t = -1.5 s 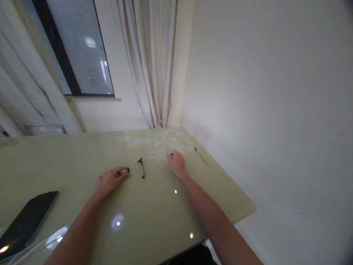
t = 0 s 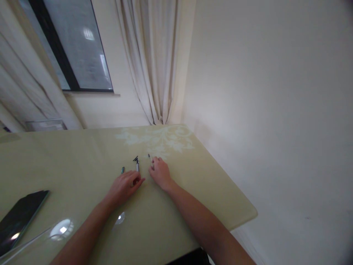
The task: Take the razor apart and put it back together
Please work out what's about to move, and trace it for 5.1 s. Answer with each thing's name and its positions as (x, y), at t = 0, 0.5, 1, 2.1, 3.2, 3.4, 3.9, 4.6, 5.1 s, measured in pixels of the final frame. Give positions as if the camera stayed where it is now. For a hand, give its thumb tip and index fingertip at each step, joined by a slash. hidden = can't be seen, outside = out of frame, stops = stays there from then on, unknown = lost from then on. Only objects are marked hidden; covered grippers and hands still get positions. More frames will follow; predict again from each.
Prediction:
silver and black razor handle: (137, 166) (137, 166) (137, 166) (136, 168) (152, 175) (151, 177) (150, 173) (146, 170) (149, 177)
green and black razor cartridge: (135, 158) (135, 158) (135, 158) (134, 158) (147, 173) (146, 176) (153, 167) (153, 166) (155, 169)
left hand: (144, 179)/(137, 185) (143, 178)/(136, 184) (139, 182)/(134, 190) (139, 172)/(135, 179) (149, 184)/(151, 166) (150, 186)/(152, 170) (153, 183)/(151, 165) (145, 174)/(150, 175) (147, 176)/(151, 187)
right hand: (152, 166)/(151, 163) (156, 162)/(156, 160) (160, 161)/(163, 165) (159, 162)/(166, 169) (155, 172)/(155, 187) (153, 175)/(156, 189) (151, 177)/(150, 179) (151, 180)/(151, 163) (154, 181)/(152, 167)

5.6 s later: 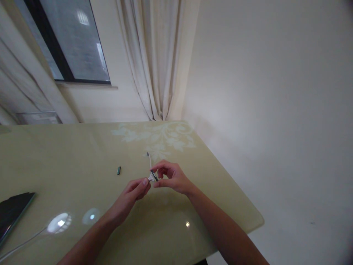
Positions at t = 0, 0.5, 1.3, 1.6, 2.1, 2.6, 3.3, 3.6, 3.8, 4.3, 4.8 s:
silver and black razor handle: (149, 180) (139, 175) (140, 173) (140, 173) (130, 170) (136, 173) (143, 177) (143, 181) (146, 182) (151, 181) (152, 181)
green and black razor cartridge: (119, 171) (119, 171) (119, 171) (119, 171) (119, 171) (135, 169) (162, 166) (156, 175) stops
green and black razor cartridge: (154, 176) (177, 156) (182, 152) stops
left hand: (147, 180)/(146, 192) (139, 171)/(142, 184) (140, 169)/(142, 183) (140, 169)/(142, 183) (127, 165)/(128, 182) unknown
right hand: (153, 189)/(151, 171) (176, 162)/(176, 153) (185, 159)/(181, 151) (185, 159)/(181, 153) (133, 168)/(133, 164) unknown

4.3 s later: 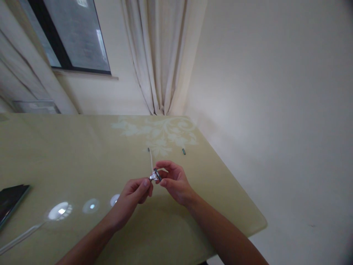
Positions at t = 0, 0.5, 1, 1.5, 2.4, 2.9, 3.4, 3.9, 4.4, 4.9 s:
silver and black razor handle: (152, 178) (152, 178) (151, 179) (151, 179) (137, 170) (185, 156) (205, 148) (200, 152) (199, 150) (197, 150)
white toothbrush: (151, 160) (151, 160) (151, 160) (151, 160) (151, 164) (146, 156) (146, 156) (150, 162) (160, 154) (151, 158)
green and black razor cartridge: (158, 175) (158, 175) (158, 176) (158, 177) (142, 160) (170, 139) (194, 134) (191, 143) stops
left hand: (148, 180)/(145, 198) (150, 180)/(148, 198) (151, 181)/(152, 198) (150, 180)/(153, 196) (139, 165)/(145, 171) (175, 151)/(172, 148) (171, 153)/(171, 156) (158, 163)/(150, 170) (159, 159)/(158, 165) (151, 164)/(153, 166)
right hand: (159, 184)/(158, 165) (159, 186)/(159, 166) (160, 187)/(159, 168) (160, 188)/(160, 169) (153, 175)/(152, 172) (172, 152)/(167, 157) (192, 147)/(190, 152) (193, 151)/(191, 154) (191, 149)/(190, 149) (181, 154)/(179, 152)

